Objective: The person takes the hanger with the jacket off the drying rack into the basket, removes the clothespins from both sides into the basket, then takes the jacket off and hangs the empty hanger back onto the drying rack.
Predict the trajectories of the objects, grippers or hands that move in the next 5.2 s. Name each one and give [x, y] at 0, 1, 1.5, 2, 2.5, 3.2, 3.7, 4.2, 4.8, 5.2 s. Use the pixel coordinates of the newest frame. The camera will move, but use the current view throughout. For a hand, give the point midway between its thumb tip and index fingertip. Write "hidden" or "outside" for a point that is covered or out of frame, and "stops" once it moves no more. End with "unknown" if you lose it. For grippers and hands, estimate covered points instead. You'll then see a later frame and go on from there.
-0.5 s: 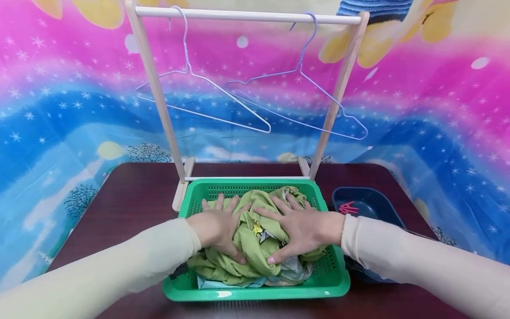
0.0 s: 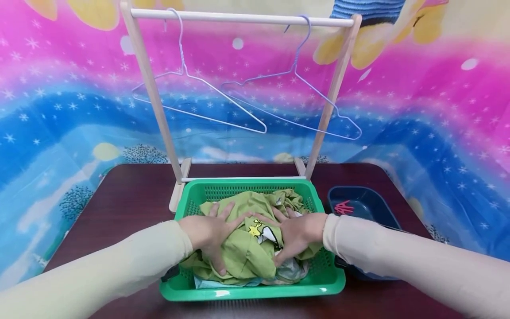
left hand: [242, 242] [244, 247] [245, 247] [245, 248] [245, 248] [244, 245] [241, 231] [223, 222] [197, 201] [183, 208]
right hand: [263, 239] [276, 251] [276, 253] [276, 254] [277, 255] [269, 245] [269, 226] [290, 205] [321, 204] [327, 214]

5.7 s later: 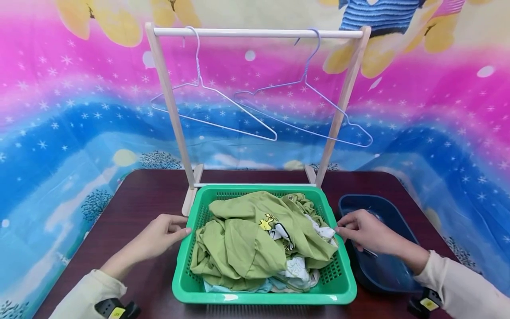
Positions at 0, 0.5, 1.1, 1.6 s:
green plastic laundry basket: [263, 245] [263, 244] [260, 231] [258, 221]
pile of clothes with olive green shirt: [261, 240] [261, 240] [259, 227] [257, 218]
left hand: [193, 225] [193, 227] [192, 215] [194, 207]
right hand: [337, 230] [337, 231] [331, 219] [328, 211]

